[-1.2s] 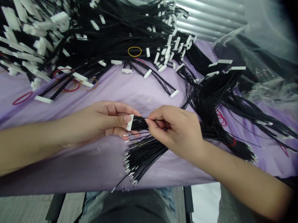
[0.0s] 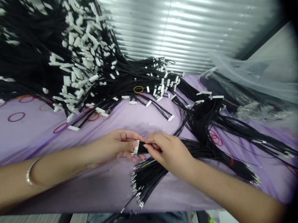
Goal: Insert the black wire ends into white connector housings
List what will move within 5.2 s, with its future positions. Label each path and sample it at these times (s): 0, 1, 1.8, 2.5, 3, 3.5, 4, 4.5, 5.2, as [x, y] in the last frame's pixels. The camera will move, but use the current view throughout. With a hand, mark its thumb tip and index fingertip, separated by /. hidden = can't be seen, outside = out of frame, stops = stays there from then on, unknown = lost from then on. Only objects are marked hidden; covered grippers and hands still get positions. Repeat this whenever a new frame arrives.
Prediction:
black wire harness with white connector: [141, 147] [142, 149] [149, 148] [175, 144] outside [269, 111] [247, 107] stops
red rubber band: hidden hidden hidden hidden [178, 145] [178, 145] [178, 145] [181, 135] outside
left hand: [143, 144]/[146, 143] [146, 146]/[152, 146] [146, 165]/[147, 147] [144, 166]/[149, 157] [142, 167]/[151, 163] [142, 166]/[148, 165] [142, 173]/[151, 170] [141, 178]/[150, 180] [141, 178]/[146, 182]
right hand: [147, 144]/[147, 144] [144, 145]/[144, 145] [159, 161]/[152, 137] [222, 126]/[216, 124] outside [258, 111]/[266, 112] [180, 134]/[177, 130] [178, 145]/[178, 142] [216, 6]/[208, 17]

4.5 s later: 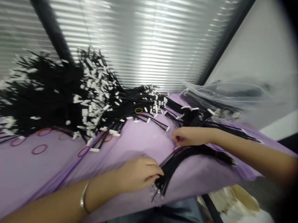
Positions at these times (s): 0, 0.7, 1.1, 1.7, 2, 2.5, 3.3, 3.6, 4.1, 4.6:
black wire harness with white connector: hidden hidden hidden hidden [141, 89] [161, 129] [158, 141] [153, 143] [152, 147] [152, 146]
red rubber band: [177, 139] [182, 66] [145, 82] [105, 100] [105, 100] hidden hidden hidden hidden hidden
few black wires with metal terminals: hidden hidden hidden hidden hidden hidden [160, 167] [157, 149] stops
right hand: [177, 148]/[176, 146] [175, 74]/[174, 76] [121, 120]/[116, 116] [133, 96]/[133, 95] [142, 88]/[143, 87] [180, 129]/[176, 127] [161, 170]/[161, 171] [158, 150]/[159, 153] [156, 150]/[157, 152] [159, 150]/[161, 151]

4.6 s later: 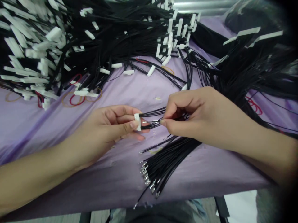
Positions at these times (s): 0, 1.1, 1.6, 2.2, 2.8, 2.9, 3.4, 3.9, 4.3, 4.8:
black wire harness with white connector: [150, 118] [151, 120] [151, 120] [151, 120] [151, 122] [150, 121] [148, 123] [149, 120] [150, 123] [149, 125]
few black wires with metal terminals: [161, 122] [159, 122] [159, 124] [159, 124] [157, 124] [155, 123] [152, 125] [156, 122] [155, 124] [153, 125]
left hand: [146, 124]/[145, 117] [148, 128]/[146, 119] [145, 126]/[146, 116] [147, 130]/[146, 118] [148, 131]/[147, 118] [148, 131]/[146, 119] [149, 130]/[147, 121] [148, 127]/[146, 119] [149, 130]/[147, 121] [150, 129]/[150, 124]
right hand: [164, 124]/[168, 129] [167, 122]/[167, 130] [168, 124]/[169, 132] [167, 126]/[168, 133] [164, 125]/[163, 131] [162, 125]/[161, 131] [158, 127]/[155, 132] [159, 121]/[160, 126] [159, 126]/[160, 132] [156, 127]/[159, 135]

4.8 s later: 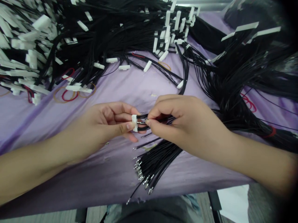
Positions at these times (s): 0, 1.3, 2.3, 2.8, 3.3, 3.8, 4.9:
black wire harness with white connector: [143, 121] [142, 119] [140, 123] [140, 122] [153, 114] [152, 111] [145, 118]
few black wires with metal terminals: [147, 121] [148, 116] [144, 126] [146, 132] hidden hidden hidden
few black wires with metal terminals: hidden hidden hidden hidden [145, 142] [150, 149] [156, 120]
left hand: [144, 126]/[144, 120] [142, 123]/[141, 115] [143, 125]/[143, 121] [142, 124]/[142, 117] [139, 122]/[138, 115] [138, 120]/[138, 114] [141, 127]/[141, 118]
right hand: [150, 123]/[153, 131] [149, 116]/[144, 121] [150, 118]/[141, 127] [148, 127]/[143, 128] [149, 146]/[152, 145] [153, 146]/[154, 148] [162, 119]/[161, 124]

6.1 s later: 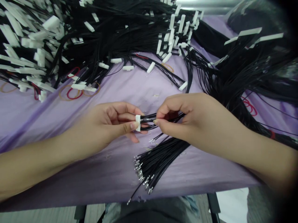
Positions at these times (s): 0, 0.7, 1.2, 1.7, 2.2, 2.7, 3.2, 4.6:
few black wires with metal terminals: [156, 122] [149, 123] [149, 122] [151, 129] [148, 129] [161, 130] [156, 117] [151, 121]
left hand: [145, 125]/[146, 120] [145, 128]/[145, 119] [143, 122]/[144, 116] stops
right hand: [161, 123]/[159, 129] [149, 121]/[151, 128] [157, 122]/[152, 126] [159, 124]/[163, 121] [153, 124]/[159, 126] [161, 138]/[158, 127] [161, 115]/[157, 119] [153, 122]/[153, 123]

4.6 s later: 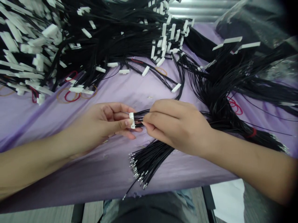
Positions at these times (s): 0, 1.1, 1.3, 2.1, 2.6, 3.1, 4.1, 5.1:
black wire with metal terminal: hidden hidden hidden hidden hidden [153, 140] [150, 119] [147, 121]
right hand: [146, 122]/[147, 123] [143, 125]/[144, 121] [146, 123]/[143, 124] [143, 122]/[148, 129] [139, 122]/[143, 131] [154, 137]/[153, 139] [148, 120]/[149, 122] [143, 124]/[142, 125]

